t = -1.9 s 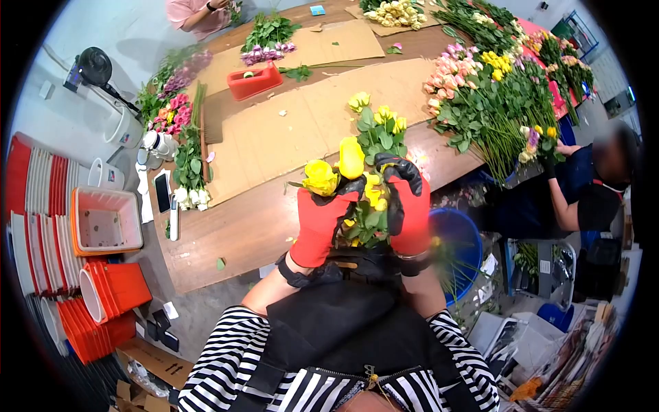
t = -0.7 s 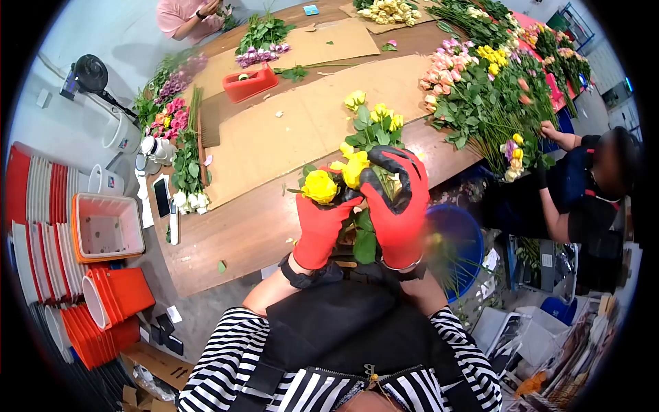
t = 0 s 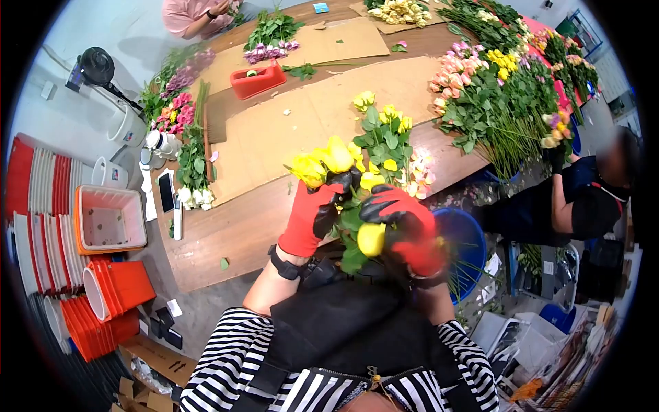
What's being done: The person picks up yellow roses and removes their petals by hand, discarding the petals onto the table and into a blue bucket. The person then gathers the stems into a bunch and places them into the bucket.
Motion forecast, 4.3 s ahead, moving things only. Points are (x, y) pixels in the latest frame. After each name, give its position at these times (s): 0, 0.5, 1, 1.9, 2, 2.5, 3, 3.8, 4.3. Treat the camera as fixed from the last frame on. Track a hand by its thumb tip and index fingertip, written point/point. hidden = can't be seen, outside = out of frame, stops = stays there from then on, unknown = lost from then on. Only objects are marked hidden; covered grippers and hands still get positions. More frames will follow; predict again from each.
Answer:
bunch of large yellow roses: (336, 191) (329, 197) (323, 192) (311, 192) (311, 192) (347, 209) (346, 205) (347, 208) (347, 211)
yellow rose with leafy stem: hidden (391, 182) (370, 159) (334, 176) (333, 176) (369, 188) (363, 185) (367, 196) (365, 193)
left hand: (336, 188)/(338, 163) (332, 176)/(331, 156) (318, 169)/(322, 157) (310, 173)/(316, 162) (309, 178)/(314, 162) (359, 209)/(350, 184) (349, 197)/(354, 185) (354, 213)/(353, 199) (351, 210)/(352, 190)
right hand: (381, 240)/(381, 218) (402, 214)/(408, 212) (410, 207)/(415, 200) (385, 239)/(384, 229) (381, 242)/(379, 231) (379, 197)/(396, 176) (407, 204)/(414, 184) (398, 195)/(413, 173) (436, 204)/(410, 179)

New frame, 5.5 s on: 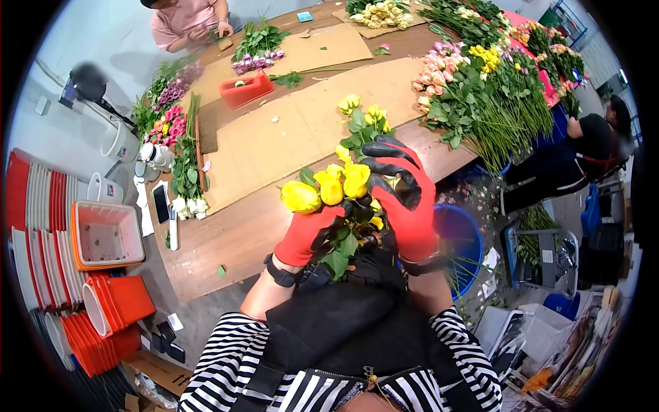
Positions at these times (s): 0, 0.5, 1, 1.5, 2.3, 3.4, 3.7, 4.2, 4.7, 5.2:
bunch of large yellow roses: (332, 208) (335, 208) (298, 204) (306, 202) (320, 169) (331, 183) (341, 182) (351, 183) (324, 188) (305, 198)
yellow rose with leafy stem: (355, 196) (356, 196) (304, 190) (312, 191) hidden hidden hidden hidden hidden hidden
thin-stemmed yellow rose: hidden hidden hidden (384, 174) (365, 158) (373, 156) (449, 184) (456, 246) (456, 246) hidden
wide-open yellow rose: (357, 128) (357, 128) (357, 128) (357, 128) (357, 128) (357, 128) (357, 128) (357, 128) (357, 128) (388, 140)
left hand: (340, 212)/(340, 184) (340, 212)/(346, 184) (283, 188)/(296, 182) (297, 183)/(309, 173) (312, 152)/(313, 132) (321, 157)/(326, 139) (325, 143)/(335, 137) (332, 141)/(341, 136) (296, 156)/(310, 147) (279, 168)/(287, 155)
right hand: (372, 189)/(372, 161) (374, 182)/(369, 168) (383, 188)/(396, 173) (387, 202)/(393, 197) (379, 230)/(386, 213) (427, 220)/(427, 207) (464, 256)/(472, 245) (451, 288)/(459, 285) (429, 231)/(436, 222) (399, 196)/(401, 189)

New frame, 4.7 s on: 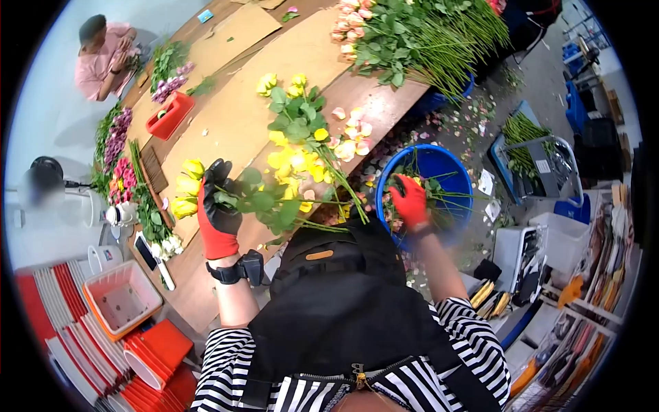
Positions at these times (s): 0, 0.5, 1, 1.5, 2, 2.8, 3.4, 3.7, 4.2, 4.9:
bunch of large yellow roses: (245, 198) (226, 219) (216, 179) (231, 184) (251, 196) (254, 199) (249, 201) (245, 200) (255, 200) (256, 210)
wide-open yellow rose: (293, 126) (300, 122) (269, 129) (281, 155) (295, 169) (291, 172) (287, 172) (283, 172) (279, 174) (286, 187)
left hand: (203, 181)/(216, 163) (190, 203)/(196, 184) (183, 160)/(191, 140) (239, 191)/(234, 179) (279, 220)/(286, 193) (285, 219)/(290, 193) (275, 212)/(282, 193) (283, 212)/(280, 189) (272, 218)/(264, 204) (266, 218)/(272, 189)
right hand: (390, 190)/(397, 176) (342, 165)/(342, 156) (358, 210)/(354, 197) (350, 216)/(344, 200) (272, 192)/(275, 160) (270, 190)/(273, 169) (257, 197)/(259, 173) (257, 199)/(260, 186) (291, 218)/(285, 206) (285, 175)/(270, 166)

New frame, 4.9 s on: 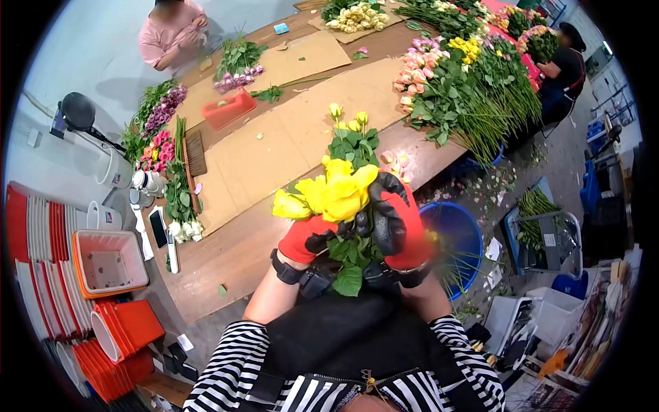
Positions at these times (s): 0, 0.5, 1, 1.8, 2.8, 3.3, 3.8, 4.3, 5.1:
bunch of large yellow roses: (338, 211) (339, 212) (341, 213) (344, 200) (340, 199) (296, 211) (291, 196) (363, 160) (476, 69)
wide-open yellow rose: (348, 204) (350, 205) (354, 210) (360, 197) (356, 193) (300, 204) (303, 186) hidden hidden
left hand: (338, 222)/(349, 199) (343, 228)/(351, 212) (340, 234)/(347, 220) (344, 227)/(354, 211) (354, 226)/(356, 205) (272, 193)/(290, 173) (272, 162)/(284, 156) (350, 123)/(370, 117) (344, 171)/(356, 167)
right hand: (384, 186)/(368, 177) (371, 206)/(375, 181) (384, 195)/(373, 181) (376, 197)/(387, 180) (372, 193)/(380, 178) (392, 216)/(400, 207) (350, 262)/(352, 219) (435, 228)/(436, 212) (501, 97)/(510, 92)

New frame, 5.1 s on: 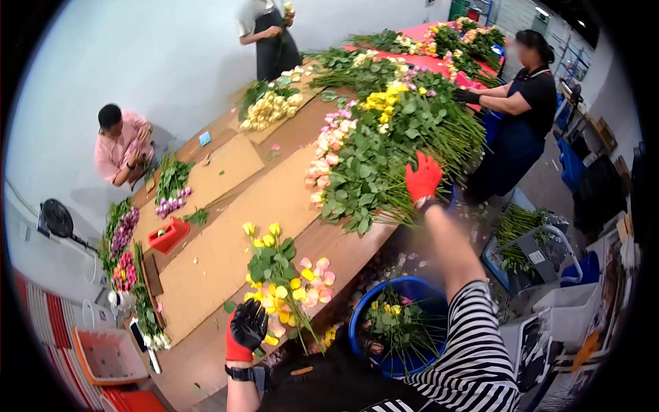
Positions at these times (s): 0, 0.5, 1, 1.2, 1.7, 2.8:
bunch of small yellow roses: (280, 273) (280, 273) (276, 261) (281, 255) (338, 243) (378, 253)
pile of loose rose petals: (280, 301) (280, 301) (280, 301) (263, 305) (318, 280) (362, 312)
left hand: (236, 308)/(248, 301) (243, 313)/(244, 300) (223, 313)/(228, 303) (217, 315)/(215, 305) (306, 312)/(296, 293) (263, 281)/(246, 269)
right hand: (408, 165)/(418, 153) (291, 308)/(300, 294) (296, 305)/(302, 294) (310, 294)/(314, 282) (352, 309)/(355, 305) (383, 316)/(385, 312)

